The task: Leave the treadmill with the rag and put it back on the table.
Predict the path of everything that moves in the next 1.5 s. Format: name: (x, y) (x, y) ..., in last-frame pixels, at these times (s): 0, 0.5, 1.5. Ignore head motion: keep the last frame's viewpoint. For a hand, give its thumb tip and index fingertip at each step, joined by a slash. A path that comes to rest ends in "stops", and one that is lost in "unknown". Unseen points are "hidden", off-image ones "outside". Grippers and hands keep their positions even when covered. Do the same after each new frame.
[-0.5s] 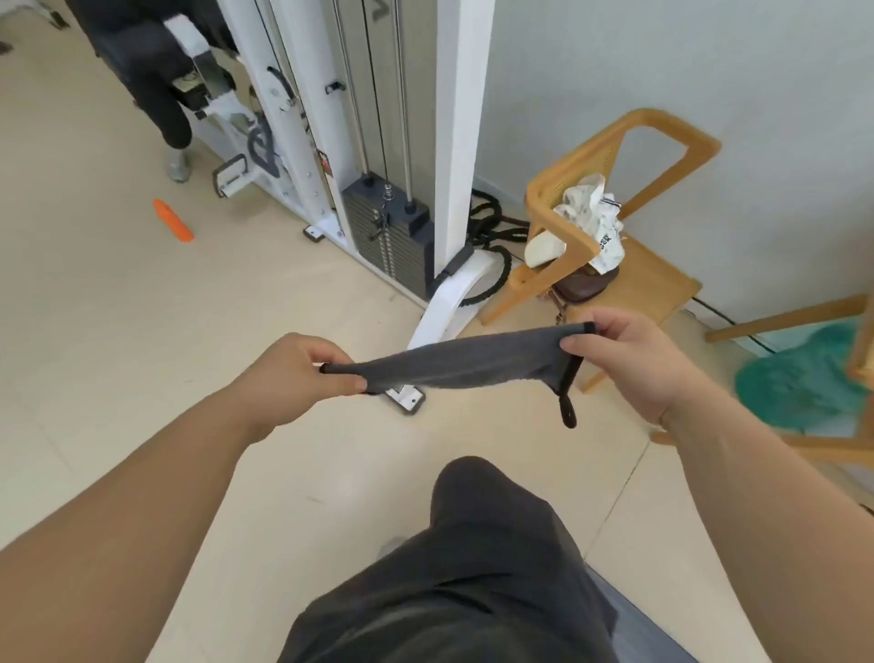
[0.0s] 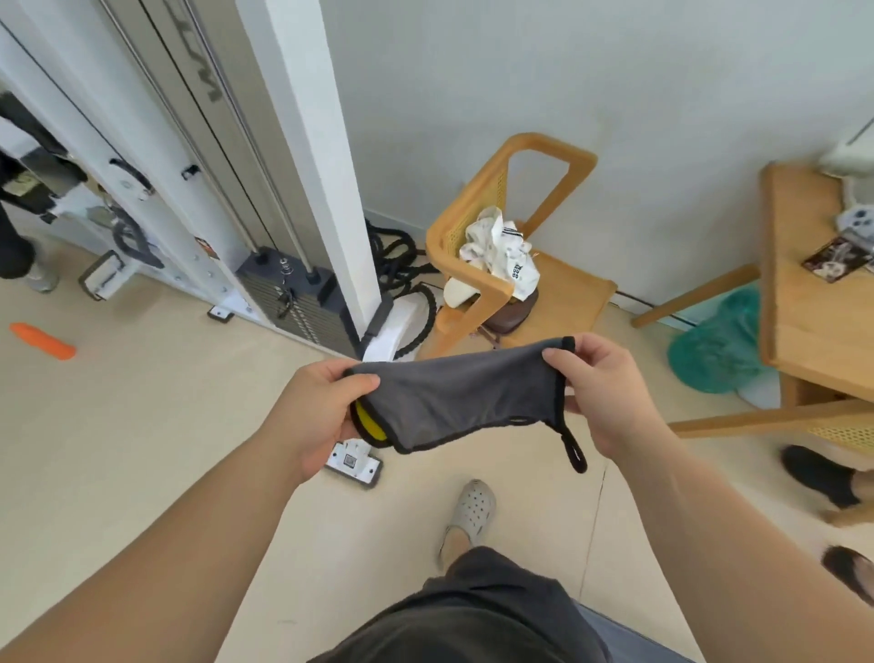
gray and yellow rag with black trim: (462, 394) (586, 254) (808, 276)
left hand: (371, 382)/(384, 374) (581, 233)/(596, 236) (789, 242)/(794, 250)
right hand: (549, 352)/(545, 357) (600, 232)/(595, 236) (846, 268)/(840, 265)

